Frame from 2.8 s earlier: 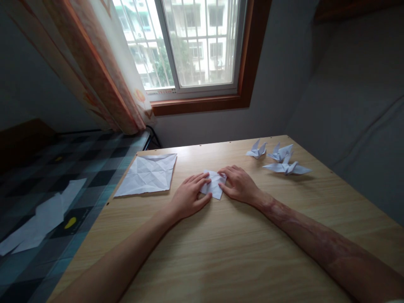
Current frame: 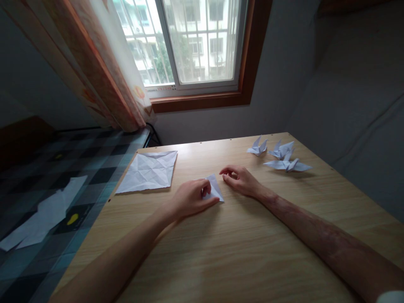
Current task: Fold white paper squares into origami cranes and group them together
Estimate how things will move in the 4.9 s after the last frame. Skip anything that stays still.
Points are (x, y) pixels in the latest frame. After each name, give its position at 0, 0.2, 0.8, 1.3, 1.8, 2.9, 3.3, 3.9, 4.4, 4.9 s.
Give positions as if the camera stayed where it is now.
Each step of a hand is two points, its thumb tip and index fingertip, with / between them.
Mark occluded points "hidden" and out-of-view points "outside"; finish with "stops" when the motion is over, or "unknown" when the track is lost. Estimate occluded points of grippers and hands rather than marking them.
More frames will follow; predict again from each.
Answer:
partly folded white origami paper: (213, 189) (213, 189) (213, 189) (213, 189) (213, 189) (207, 183) (203, 181) stops
left hand: (218, 200)/(207, 197) (216, 200)/(207, 197) (213, 199)/(207, 199) (212, 198)/(207, 199) (208, 198)/(207, 200) (202, 181)/(198, 184) (193, 176)/(190, 177) (197, 182)/(198, 183) (200, 172)/(195, 174) (196, 175)/(192, 177)
right hand: (223, 176)/(220, 176) (224, 176)/(220, 176) (223, 176)/(220, 176) (224, 176)/(220, 177) (224, 177)/(221, 178) (219, 199)/(211, 198) (216, 202)/(208, 197) (210, 207)/(203, 186) (210, 210)/(201, 191) (211, 212)/(203, 192)

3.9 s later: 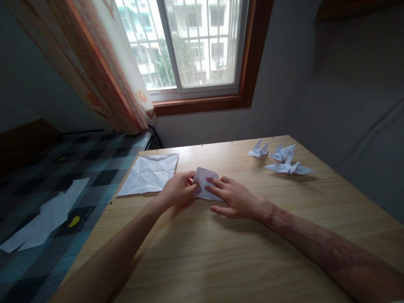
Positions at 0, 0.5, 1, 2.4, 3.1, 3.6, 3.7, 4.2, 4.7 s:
left hand: (199, 185)/(200, 186) (201, 175)/(196, 177) (198, 178)/(193, 179) (200, 182)/(193, 183) (194, 175)/(194, 177) (199, 181)/(196, 178) (199, 180)/(196, 179) (191, 176)/(192, 178) (197, 177)/(192, 178)
right hand: (211, 211)/(205, 189) (211, 214)/(203, 194) (213, 216)/(204, 195) (217, 198)/(211, 199) (218, 197)/(203, 185) (217, 198)/(203, 185) (217, 198)/(204, 186) (216, 199)/(204, 189) (215, 208)/(207, 195)

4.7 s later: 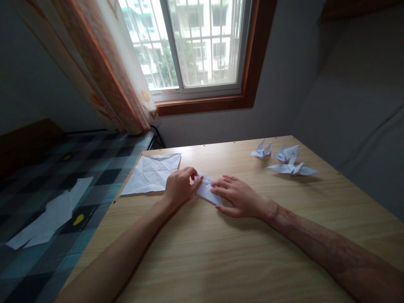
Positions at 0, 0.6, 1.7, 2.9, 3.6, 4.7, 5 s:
partly folded white origami paper: (207, 189) (211, 197) (211, 191) (214, 196) (215, 183) (217, 187) (218, 187)
left hand: (200, 176)/(195, 178) (211, 190)/(216, 184) (211, 192)/(209, 173) (214, 204)/(213, 179) (208, 180)/(208, 181) (211, 192)/(210, 193) (214, 195)/(215, 187)
right hand: (218, 208)/(210, 194) (220, 190)/(218, 190) (219, 191)/(215, 183) (218, 199)/(214, 184) (220, 189)/(218, 186) (223, 188)/(225, 191) (223, 185)/(226, 188)

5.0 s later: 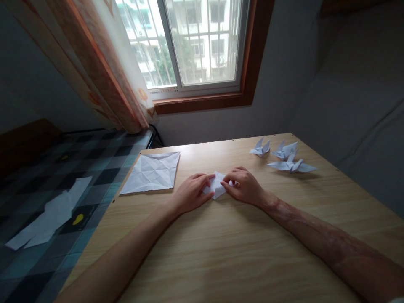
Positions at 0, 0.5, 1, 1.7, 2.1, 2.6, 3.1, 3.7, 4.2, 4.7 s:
partly folded white origami paper: (217, 185) (213, 183) (214, 180) (215, 185) (209, 186) stops
left hand: (213, 193)/(214, 185) (216, 195)/(210, 180) (211, 191)/(211, 179) (211, 193)/(213, 184) (210, 187)/(205, 186) (202, 183)/(200, 185) (199, 183)/(200, 183) (200, 177)/(199, 184) (199, 190)/(201, 189) unknown
right hand: (222, 183)/(225, 186) (224, 189)/(219, 185) (231, 177)/(223, 170) (221, 183)/(223, 179) (220, 191)/(208, 187) (220, 193)/(207, 191) (221, 195)/(205, 190) (223, 195)/(203, 187) (220, 198)/(203, 195) (222, 198)/(201, 191)

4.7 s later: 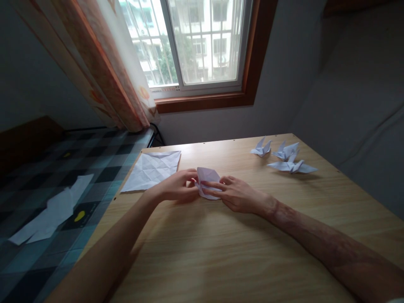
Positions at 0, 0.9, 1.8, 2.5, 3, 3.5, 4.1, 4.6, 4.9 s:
partly folded white origami paper: (209, 183) (203, 183) (205, 180) (207, 184) (202, 184) (201, 183) (209, 191) (214, 194) (214, 194)
right hand: (222, 197)/(201, 190) (218, 194)/(211, 193) (220, 194)/(211, 194) (219, 195)/(207, 176) (218, 197)/(203, 185) (217, 198)/(202, 187) (218, 185)/(217, 180) (218, 185)/(224, 190) (219, 184)/(224, 190)

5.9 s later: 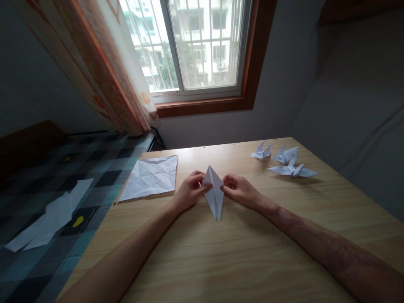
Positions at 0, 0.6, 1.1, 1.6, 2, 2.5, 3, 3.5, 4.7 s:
partly folded white origami paper: (214, 192) (215, 199) (213, 202) (212, 202) (213, 202) (215, 195) (215, 187) stops
left hand: (213, 186)/(212, 186) (215, 192)/(214, 194) (207, 189)/(215, 195) (215, 216)/(216, 194) (214, 228)/(215, 195) (211, 211)/(220, 191) (211, 195)/(211, 193) (212, 191)/(210, 192) (210, 192)/(213, 192)
right hand: (219, 187)/(222, 188) (220, 191)/(224, 194) (223, 196)/(217, 198) (217, 201)/(218, 192) (217, 199)/(218, 189) (225, 190)/(223, 191) (219, 201)/(220, 194) (220, 190)/(222, 193) (220, 193)/(220, 184)

